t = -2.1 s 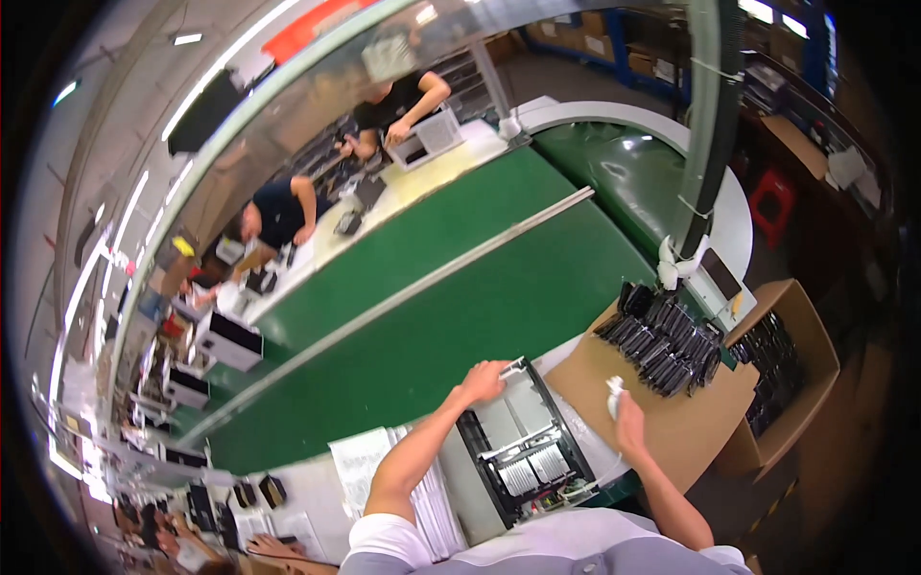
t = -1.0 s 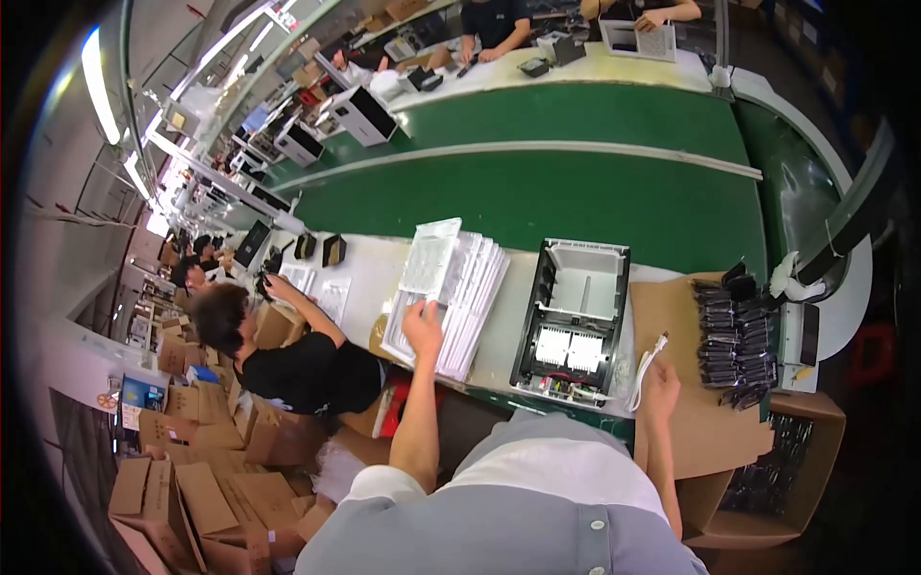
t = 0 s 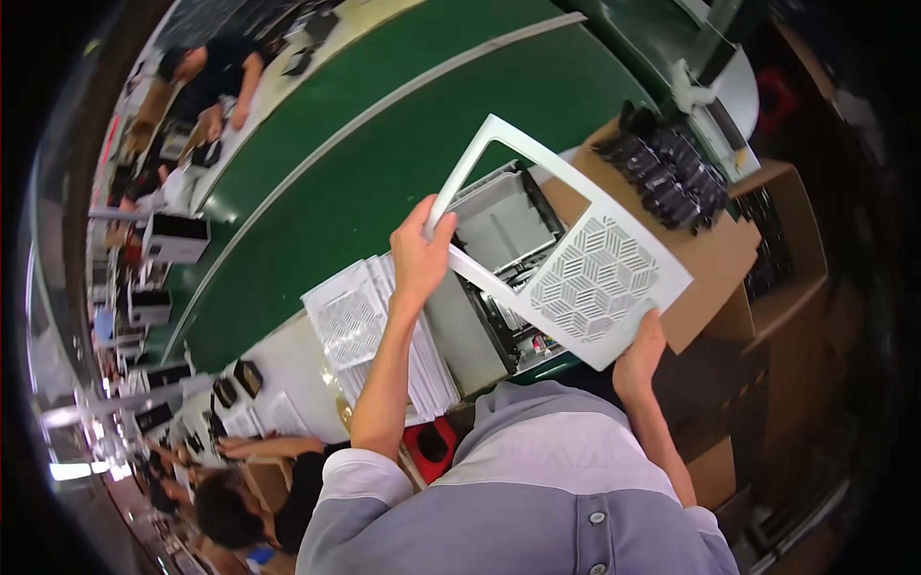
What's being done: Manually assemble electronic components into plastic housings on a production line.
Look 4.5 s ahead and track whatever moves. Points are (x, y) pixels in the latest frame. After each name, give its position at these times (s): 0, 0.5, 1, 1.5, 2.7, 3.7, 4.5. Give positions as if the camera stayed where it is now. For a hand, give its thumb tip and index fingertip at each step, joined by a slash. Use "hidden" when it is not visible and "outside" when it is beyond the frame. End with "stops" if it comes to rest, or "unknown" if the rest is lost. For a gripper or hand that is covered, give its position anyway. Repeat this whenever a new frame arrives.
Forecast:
white grille cover panel: (558, 247) (526, 272) (523, 271) (520, 275) (516, 270) (525, 272) (503, 264)
left hand: (449, 218)/(436, 199) (460, 203)/(455, 192) (456, 203)/(454, 191) (448, 206)/(448, 197) (491, 195)/(477, 185) (530, 260)/(529, 232) (533, 345)/(521, 338)
right hand: (648, 311)/(629, 299) (565, 344)/(556, 372) (556, 348)/(544, 373) (558, 349)/(539, 377) (495, 343)/(502, 297) (629, 347)/(643, 332) (634, 293)/(631, 287)

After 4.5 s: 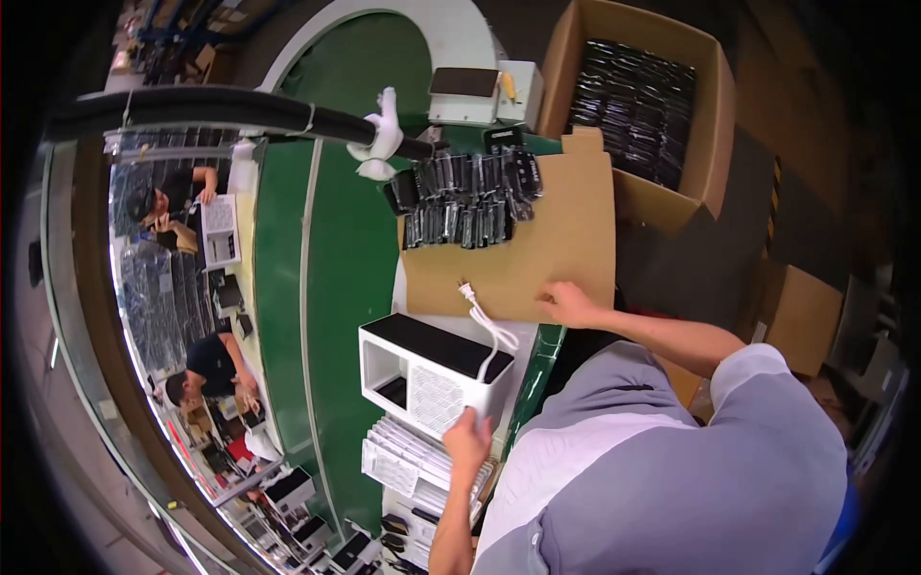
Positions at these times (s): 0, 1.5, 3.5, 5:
white and black appliance housing: (435, 374) (376, 411) stops
black glossy control panel: hidden (517, 276) (462, 410) (418, 385)
white power cord: (489, 325) (340, 348) stops
left hand: (485, 420)/(470, 424) (446, 402)/(408, 374) (452, 420)/(437, 412) (399, 405)/(397, 399)
right hand: (542, 304)/(540, 298) (535, 242)/(539, 247) (466, 391)/(449, 382) (457, 414)/(465, 406)

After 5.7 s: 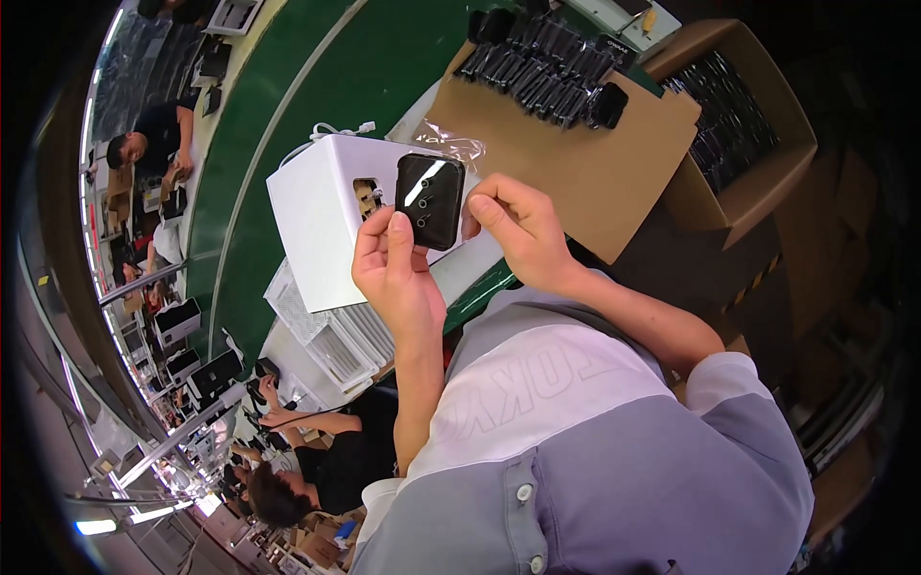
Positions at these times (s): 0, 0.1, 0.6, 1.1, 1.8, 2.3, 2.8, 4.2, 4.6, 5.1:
black glossy control panel: (429, 201) (423, 205) (431, 209) (444, 221) (418, 215) (416, 203) (410, 210) (383, 206) (379, 199) (387, 197)
white power cord: (325, 132) (325, 132) (325, 132) (325, 132) (325, 132) (325, 132) (331, 137) (326, 155) stops
left hand: (393, 215)/(395, 207) (393, 216)/(395, 208) (391, 222)/(387, 213) (412, 203)/(422, 193) (385, 191)/(400, 194) (368, 186)/(376, 169) (302, 221)/(283, 203) (302, 220)/(295, 210) (306, 216)/(291, 204) (307, 211)/(294, 199)
right hand: (473, 203)/(470, 215) (478, 200)/(472, 212) (458, 213)/(448, 183) (471, 205)/(465, 213) (465, 156)/(463, 156) (437, 192)/(435, 224) (411, 201)/(436, 217) (380, 206)/(406, 206) (369, 202)/(399, 204) (391, 225)/(416, 225)

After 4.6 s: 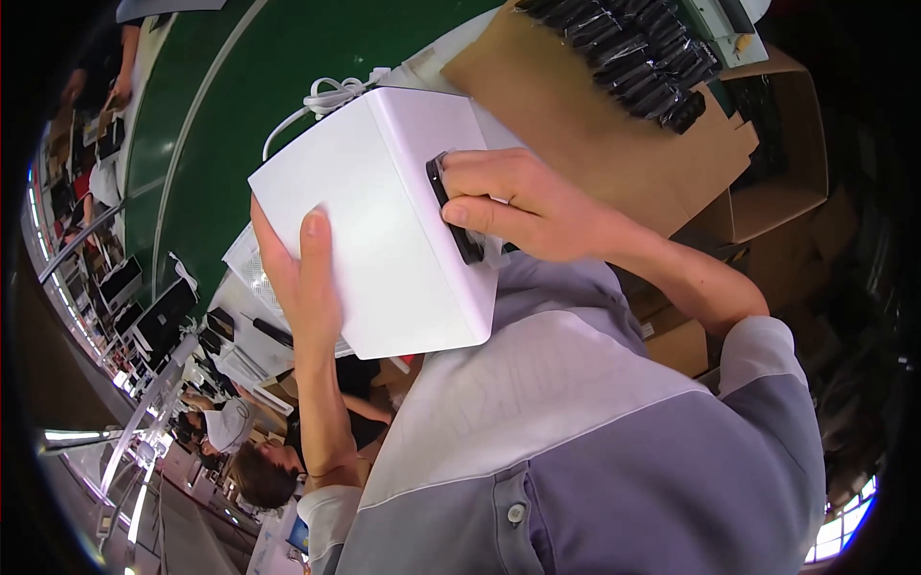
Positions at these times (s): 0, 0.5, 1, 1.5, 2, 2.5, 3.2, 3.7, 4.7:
white and black appliance housing: (381, 223) (385, 219) (388, 217) (396, 201) (412, 197) outside hidden hidden hidden
black glossy control panel: (455, 208) (458, 201) (452, 209) (451, 188) (520, 186) hidden hidden hidden hidden
white power cord: (334, 96) (329, 97) (315, 100) (322, 84) (338, 62) outside hidden hidden hidden
left hand: (313, 207)/(276, 173) (315, 200)/(281, 166) (302, 203)/(279, 170) (294, 204)/(276, 182) (348, 184)/(349, 173) unknown
right hand: (447, 218)/(480, 216) (468, 248)/(493, 244) (544, 306)/(508, 285) (436, 464)/(422, 447) (522, 132)/(519, 116) (505, 141)/(506, 121) (508, 160)/(506, 142) (508, 152)/(508, 133) (521, 131)/(510, 106)

